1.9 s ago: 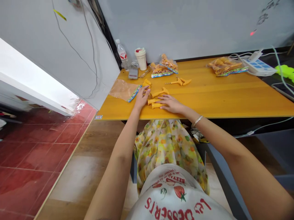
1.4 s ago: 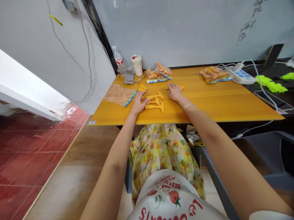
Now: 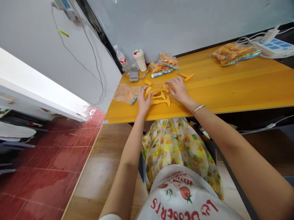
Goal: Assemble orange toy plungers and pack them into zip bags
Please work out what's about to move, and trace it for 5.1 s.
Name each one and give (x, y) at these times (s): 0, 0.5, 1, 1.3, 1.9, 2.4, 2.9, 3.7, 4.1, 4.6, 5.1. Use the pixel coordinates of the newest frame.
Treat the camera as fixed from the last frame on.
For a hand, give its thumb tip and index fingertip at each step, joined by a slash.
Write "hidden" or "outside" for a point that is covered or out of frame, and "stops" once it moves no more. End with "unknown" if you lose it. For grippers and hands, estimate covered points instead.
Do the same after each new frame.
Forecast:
orange plunger T-handle with spring: (164, 86) (162, 94) (162, 94) (163, 93) (165, 96) (165, 95) (165, 95) (165, 94) (165, 95) (163, 97) (163, 96)
orange plunger barrel: (148, 91) (152, 96) (153, 97) (154, 98) (153, 98) (156, 100) (154, 99) (155, 100) (154, 99) (157, 101) (157, 101)
left hand: (151, 91)/(148, 87) (155, 96)/(155, 92) (156, 97)/(155, 95) (159, 98)/(156, 96) (159, 99)/(156, 96) (161, 100)/(158, 98) (159, 99)/(156, 97) (160, 100)/(157, 98) (159, 98)/(156, 97) (162, 101)/(159, 99) (163, 101)/(159, 99)
right hand: (168, 86)/(165, 84) (163, 93)/(160, 91) (165, 95)/(158, 90) (165, 93)/(161, 87) (166, 93)/(162, 92) (166, 91)/(168, 100) (164, 94)/(161, 91) (167, 91)/(162, 87) (161, 98)/(159, 89) (163, 96)/(167, 99) (165, 91)/(170, 99)

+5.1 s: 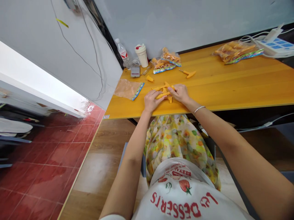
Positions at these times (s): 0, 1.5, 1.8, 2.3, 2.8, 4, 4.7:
orange plunger T-handle with spring: (166, 92) (163, 86) (163, 86) hidden hidden hidden hidden
orange plunger T-handle with spring: (190, 74) (188, 72) (181, 75) (174, 84) (174, 86) (170, 88) (169, 88)
orange plunger barrel: (159, 97) (155, 88) (155, 88) hidden hidden hidden hidden
orange plunger barrel: (150, 79) (147, 79) (144, 80) (155, 92) (155, 93) stops
left hand: (166, 96)/(162, 94) (148, 84)/(150, 79) (146, 83)/(147, 79) (158, 93)/(156, 92) (160, 93)/(157, 93) (161, 93)/(159, 92) (160, 94)/(159, 91)
right hand: (168, 86)/(173, 95) (189, 70)/(186, 72) (186, 68)/(180, 74) (179, 75)/(175, 79) (179, 77)/(174, 79) (171, 80)/(165, 82) (172, 80)/(168, 87)

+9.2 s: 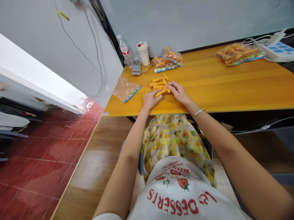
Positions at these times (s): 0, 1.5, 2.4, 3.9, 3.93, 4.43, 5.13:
clear zip bag with blue header: (127, 90) (126, 97) (123, 102) (133, 102) (134, 102) (136, 99) (140, 101)
orange plunger T-handle with spring: (166, 90) (168, 91) (172, 93) (164, 100) (164, 101) hidden hidden
orange plunger barrel: (158, 94) (161, 92) (163, 94) (157, 99) (157, 100) (143, 104) (144, 102)
left hand: (161, 95)/(160, 92) (132, 101)/(131, 105) (148, 97)/(142, 94) (154, 93)/(157, 89) (155, 93)/(158, 89) (165, 93)/(171, 88) (165, 94)/(169, 89)
right hand: (168, 87)/(167, 88) (169, 93)/(167, 91) (174, 95)/(173, 92) (165, 104)/(164, 106) (164, 105)/(164, 106) (158, 105)/(155, 105) (162, 107)/(159, 104)

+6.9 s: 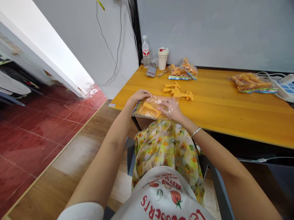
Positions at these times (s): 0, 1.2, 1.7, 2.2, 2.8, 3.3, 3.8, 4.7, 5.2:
clear zip bag with blue header: (154, 108) (158, 108) (156, 108) (156, 108) (158, 108) (160, 109) (158, 108) (158, 106) (157, 106)
orange plunger T-handle with spring: (187, 95) (192, 98) (177, 104) (157, 105) (155, 106) (155, 106) (155, 106) hidden hidden
orange plunger barrel: (176, 94) (182, 96) (165, 102) (146, 103) (145, 105) (145, 105) (145, 105) hidden hidden
orange toy plunger: (184, 96) (184, 96) (184, 96) (184, 96) (184, 96) (186, 99) (166, 104) (155, 100) (156, 100)
left hand: (153, 96)/(150, 98) (152, 95)/(151, 96) (152, 95)/(150, 97) (152, 95)/(150, 97) (152, 95)/(150, 96) (152, 95)/(150, 96) (152, 95)/(150, 96) (151, 91)/(150, 91) (150, 91)/(148, 88)
right hand: (158, 109)/(158, 105) (191, 100)/(192, 98) (176, 108)/(175, 105) (158, 103)/(157, 101) (178, 98)/(177, 99) (189, 103)/(189, 101) (171, 108)/(170, 105) (162, 100)/(161, 99) (168, 100)/(168, 97)

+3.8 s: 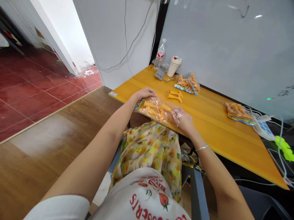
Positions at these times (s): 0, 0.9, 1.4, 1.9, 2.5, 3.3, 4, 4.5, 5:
clear zip bag with blue header: (159, 111) (160, 109) (159, 109) (159, 109) (160, 109) (156, 108) (158, 110) (152, 109) (160, 111)
orange toy plunger: (168, 109) (159, 103) (159, 103) (156, 102) (156, 102) hidden hidden hidden hidden
orange toy plunger: (175, 97) (175, 97) (175, 97) (175, 97) (187, 113) (157, 104) (158, 107) (152, 106) (189, 117)
left hand: (157, 97)/(155, 97) (158, 93)/(156, 92) stops
right hand: (173, 115)/(171, 111) (168, 105)/(165, 104) (172, 107)/(172, 104) unknown

